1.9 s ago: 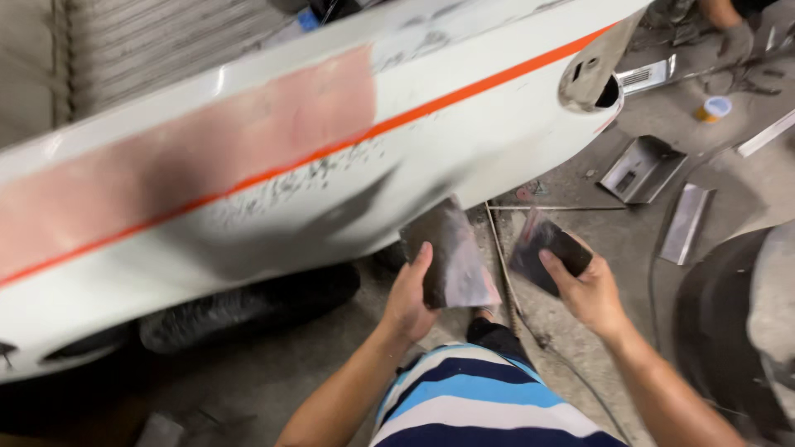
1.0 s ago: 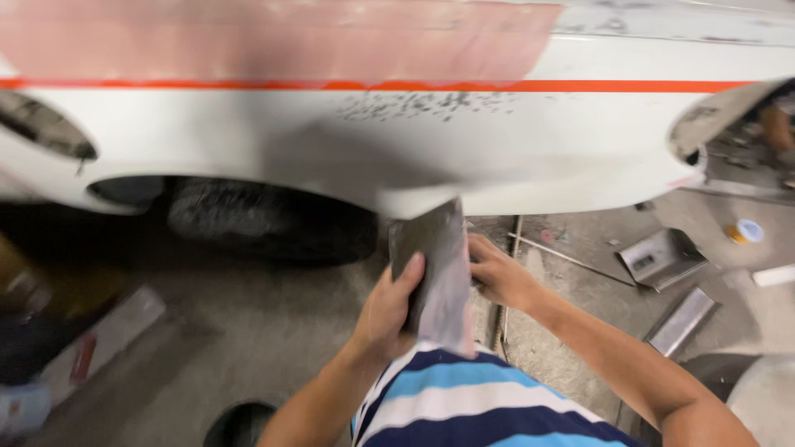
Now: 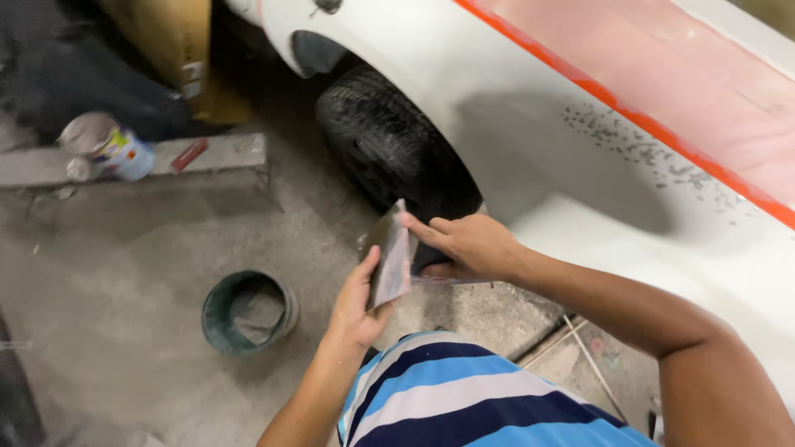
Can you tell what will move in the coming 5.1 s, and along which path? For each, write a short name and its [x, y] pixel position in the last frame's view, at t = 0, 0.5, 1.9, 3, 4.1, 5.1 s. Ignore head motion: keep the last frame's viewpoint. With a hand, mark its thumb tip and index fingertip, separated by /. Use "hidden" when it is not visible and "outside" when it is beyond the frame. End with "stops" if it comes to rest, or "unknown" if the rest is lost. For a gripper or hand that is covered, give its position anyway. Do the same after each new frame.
metal putty spreader: [389, 257] [373, 243] [516, 235] [559, 281] [488, 277] [472, 321]
metal putty spreader: [432, 263] [419, 240] [596, 296] [528, 306] [610, 351] [541, 360]
left hand: [374, 248]/[391, 248] [350, 234]/[368, 233] [504, 221]/[517, 227] [546, 279]/[549, 281] [489, 279]/[485, 291] [484, 301]/[491, 310]
right hand: [428, 279]/[404, 214] [420, 259]/[388, 191] [574, 294]/[612, 277] [514, 319]/[533, 302] [627, 344]/[636, 347] [564, 355]/[556, 346]

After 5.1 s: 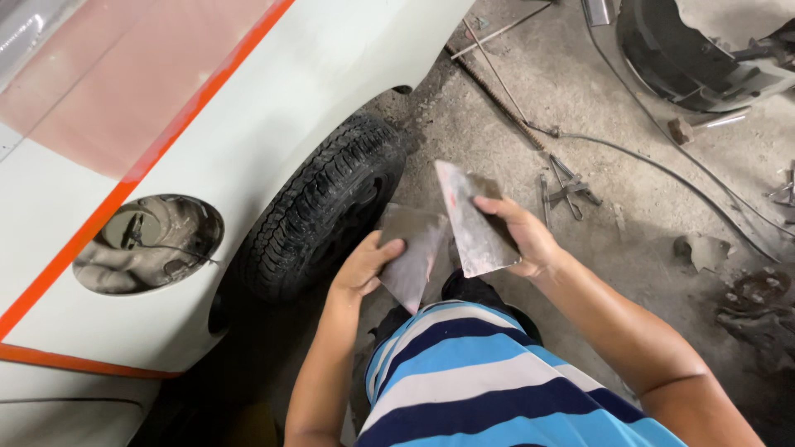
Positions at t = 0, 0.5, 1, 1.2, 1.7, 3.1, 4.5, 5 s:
metal putty spreader: [410, 253] [439, 213] [438, 187] [443, 186] [441, 200] [394, 253] [391, 220] [418, 230]
metal putty spreader: [476, 220] [507, 207] [503, 205] [499, 202] [510, 208] [476, 231] [449, 246] [464, 263]
left hand: [397, 233]/[412, 227] [406, 207]/[423, 203] [412, 180]/[420, 171] [409, 174]/[415, 166] [407, 195]/[423, 190] [386, 235]/[401, 228] [280, 138]/[297, 87] [327, 126]/[349, 76]
right hand: [482, 200]/[473, 197] [498, 225]/[506, 189] [492, 219]/[505, 181] [490, 220]/[496, 182] [496, 220]/[505, 186] [480, 213]/[463, 202] [426, 233]/[416, 220] [448, 238]/[438, 232]

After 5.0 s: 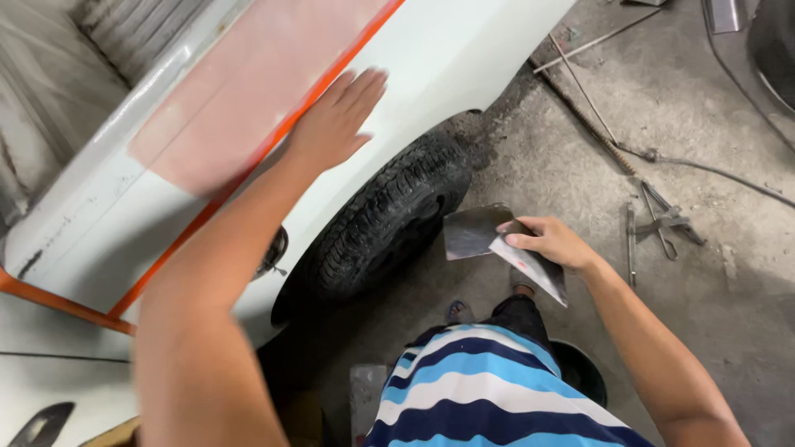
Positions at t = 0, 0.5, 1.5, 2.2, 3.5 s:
metal putty spreader: [476, 232] [485, 226] [558, 226] [572, 232] [555, 245]
metal putty spreader: [532, 263] [534, 259] [586, 260] [598, 266] [579, 279]
left hand: [371, 143]/[381, 91] [437, 72]/[456, 16] [525, 15]/outside outside [468, 34]/outside
right hand: [508, 238]/[501, 231] [519, 232]/[517, 232] [582, 233]/[575, 246] [600, 236]/[590, 254] [586, 250]/[574, 262]

